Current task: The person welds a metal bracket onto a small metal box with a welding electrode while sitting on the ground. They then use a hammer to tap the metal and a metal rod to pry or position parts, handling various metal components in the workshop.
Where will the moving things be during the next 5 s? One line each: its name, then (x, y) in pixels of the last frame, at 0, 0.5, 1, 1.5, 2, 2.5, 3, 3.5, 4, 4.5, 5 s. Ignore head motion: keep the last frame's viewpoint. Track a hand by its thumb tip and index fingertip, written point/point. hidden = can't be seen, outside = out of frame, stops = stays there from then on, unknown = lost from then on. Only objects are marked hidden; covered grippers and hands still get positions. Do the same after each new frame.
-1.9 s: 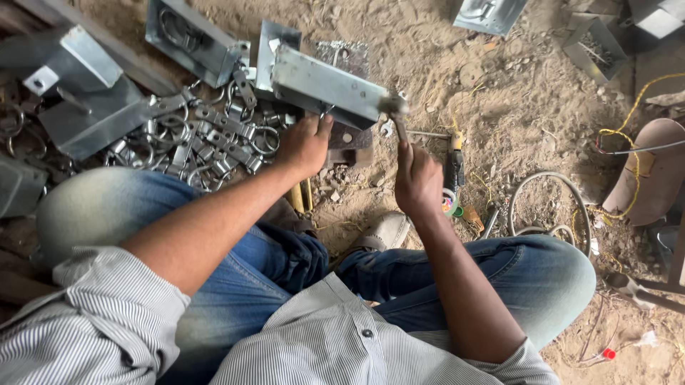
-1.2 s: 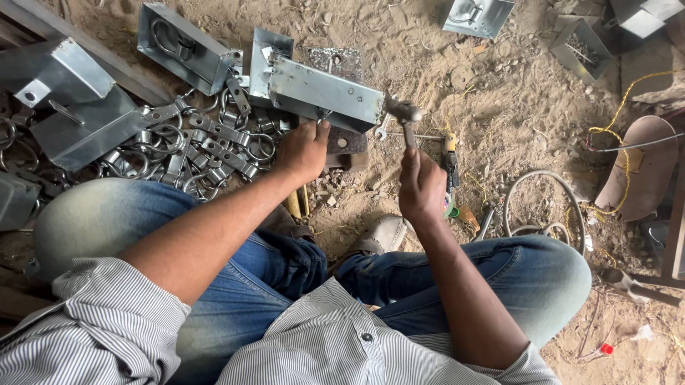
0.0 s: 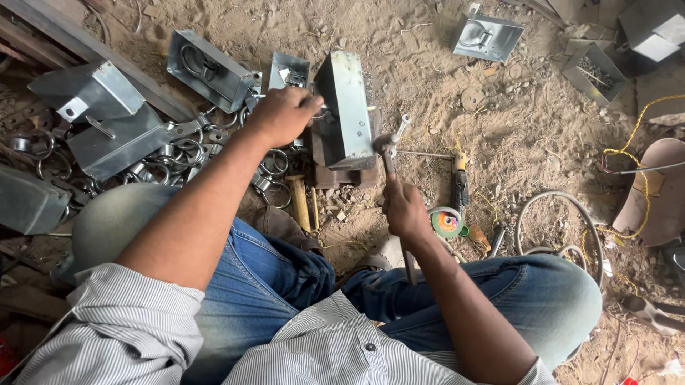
ball-peen hammer: (391, 176) (367, 190) (407, 161) (387, 145) (386, 117) (405, 117) (467, 140) (461, 144) (415, 154) (461, 133) (424, 139)
galvanized metal box with ring: (344, 110) (348, 118) (321, 124) (312, 123) (312, 122) (316, 124) (357, 104) (375, 125) (368, 112) (359, 110) (359, 110)
left hand: (319, 103)/(307, 120) (319, 114)/(322, 127) (299, 113)/(295, 116) (290, 106)/(290, 107) (291, 105)/(286, 105) (294, 106)/(288, 104) (328, 107)/(321, 93) (360, 171)/(353, 155) (364, 161)/(358, 138) (354, 157)/(342, 164) (358, 155)/(347, 160)
right hand: (395, 176)/(388, 205) (368, 188)/(363, 216) (412, 165)/(401, 193) (393, 150)/(386, 181) (391, 121)/(392, 154) (410, 123)/(406, 155) (472, 144)/(455, 168) (465, 153)/(445, 180) (419, 160)/(415, 189) (467, 143)/(445, 172) (430, 146)/(427, 179)

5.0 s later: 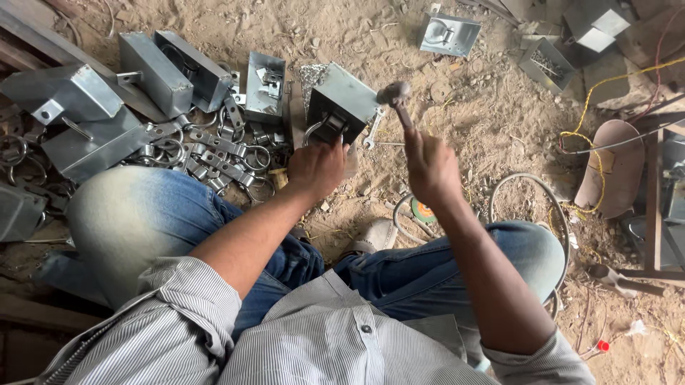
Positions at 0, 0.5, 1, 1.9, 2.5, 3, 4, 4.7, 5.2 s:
ball-peen hammer: (408, 125) (409, 124) (400, 136) (402, 142) (400, 137) (393, 142) (406, 131) (419, 121) (388, 85)
right hand: (414, 131)/(413, 164) (418, 133)/(413, 167) (407, 142)/(406, 176) (408, 152)/(400, 173) (407, 145)/(405, 174) (399, 151)/(400, 181) (415, 140)/(412, 169) (427, 130)/(420, 161) (399, 92)/(410, 125)

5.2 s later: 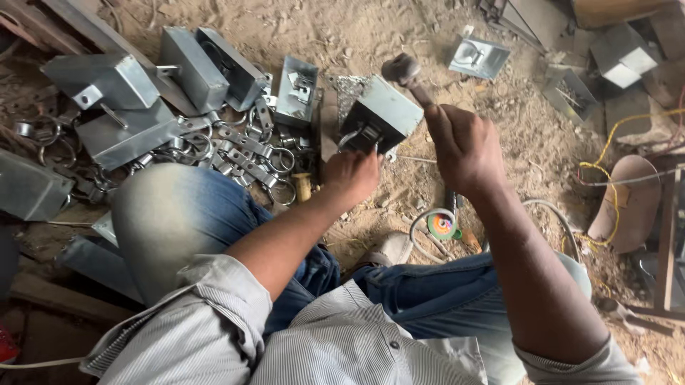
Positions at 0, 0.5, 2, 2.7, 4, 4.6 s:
ball-peen hammer: (425, 101) (398, 96) (381, 84) (416, 113) (386, 153) (369, 161)
galvanized metal box with ring: (381, 115) (380, 124) (364, 108) (373, 110) (329, 82) (326, 89)
left hand: (370, 160)/(356, 169) (371, 169)/(360, 178) (371, 147)/(357, 160) (375, 159)/(360, 155) (319, 85)/(304, 95) (316, 95)/(300, 100)
right hand: (437, 110)/(441, 141) (405, 99)/(424, 135) (390, 102)/(398, 124) (420, 118)/(419, 151) (389, 160)/(384, 189) (376, 170)/(370, 189)

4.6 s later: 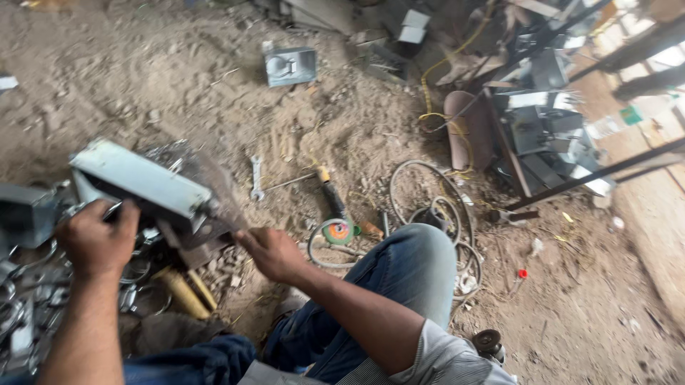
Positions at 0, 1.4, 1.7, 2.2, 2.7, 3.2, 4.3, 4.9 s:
ball-peen hammer: (233, 229) (221, 231) (219, 232) (222, 234) (219, 230) (222, 221) stops
galvanized metal box with ring: (140, 187) (125, 203) (125, 207) (129, 207) (122, 203) (135, 197) (143, 198) (138, 194)
left hand: (130, 200)/(116, 213) (117, 222)/(113, 234) (119, 227)/(114, 235) (124, 227)/(115, 238) (119, 228)/(113, 239) (137, 227)/(121, 227) (132, 213)/(141, 234) (128, 211)/(117, 213)
right hand: (244, 234)/(252, 253) (224, 242)/(245, 258) (226, 237)/(245, 257) (223, 238)/(245, 253) (224, 236)/(246, 251) (233, 237)/(234, 231) (229, 220)/(251, 237) (226, 222)/(248, 242)

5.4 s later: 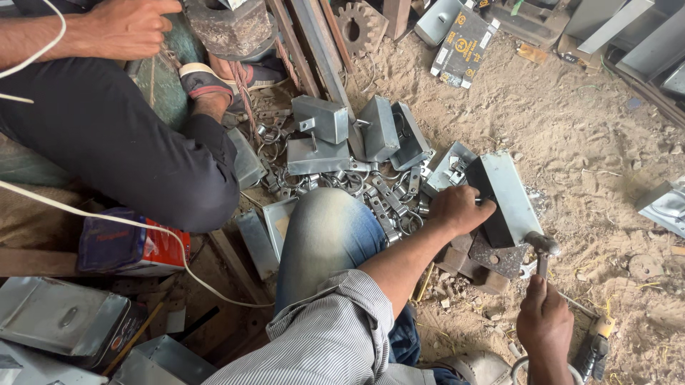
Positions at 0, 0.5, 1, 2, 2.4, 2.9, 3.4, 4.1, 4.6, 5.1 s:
ball-peen hammer: (542, 272) (541, 271) (542, 270) (538, 271) (582, 283) (551, 277) (537, 275) (557, 282) (551, 273) (531, 272)
galvanized metal box with ring: (504, 200) (504, 199) (505, 198) (501, 199) (478, 190) (486, 191) (484, 194) (485, 196) (486, 193) (485, 190)
left hand: (488, 205)/(475, 196) (492, 206)/(476, 194) (492, 205)/(478, 193) (489, 205)/(477, 193) (463, 199)/(452, 187) (470, 198)/(456, 198) (469, 201)/(457, 202) (472, 200)/(462, 194) stops
right hand: (539, 280)/(526, 303) (540, 277)/(527, 300) (541, 277)/(528, 303) (536, 278)/(522, 302) (574, 292)/(550, 300) (550, 286)/(533, 303) (540, 280)/(522, 302) (552, 288)/(529, 311) (548, 283)/(529, 301) (545, 283)/(524, 297)

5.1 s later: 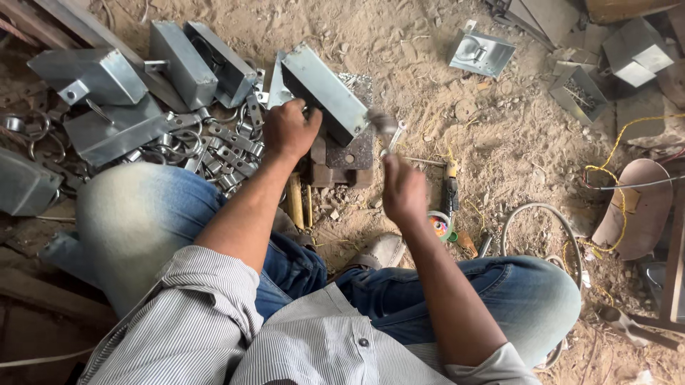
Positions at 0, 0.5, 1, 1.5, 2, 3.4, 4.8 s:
ball-peen hammer: (386, 152) (408, 175) (384, 216) (357, 231) (364, 206) stops
galvanized metal box with ring: (324, 94) (326, 106) (322, 139) (313, 119) (349, 122) (336, 117) (346, 136)
left hand: (316, 109)/(306, 107) (320, 98)/(310, 111) (332, 106)/(317, 111) (283, 68)/(290, 87) (282, 52)/(300, 74) (336, 91)/(338, 107) (351, 103)/(343, 100)
right hand: (399, 155)/(392, 175) (402, 178)/(401, 192) (380, 227)/(383, 228) (358, 208)/(362, 201) (409, 146)/(390, 156) (373, 161)/(368, 161) (369, 182)/(363, 182)

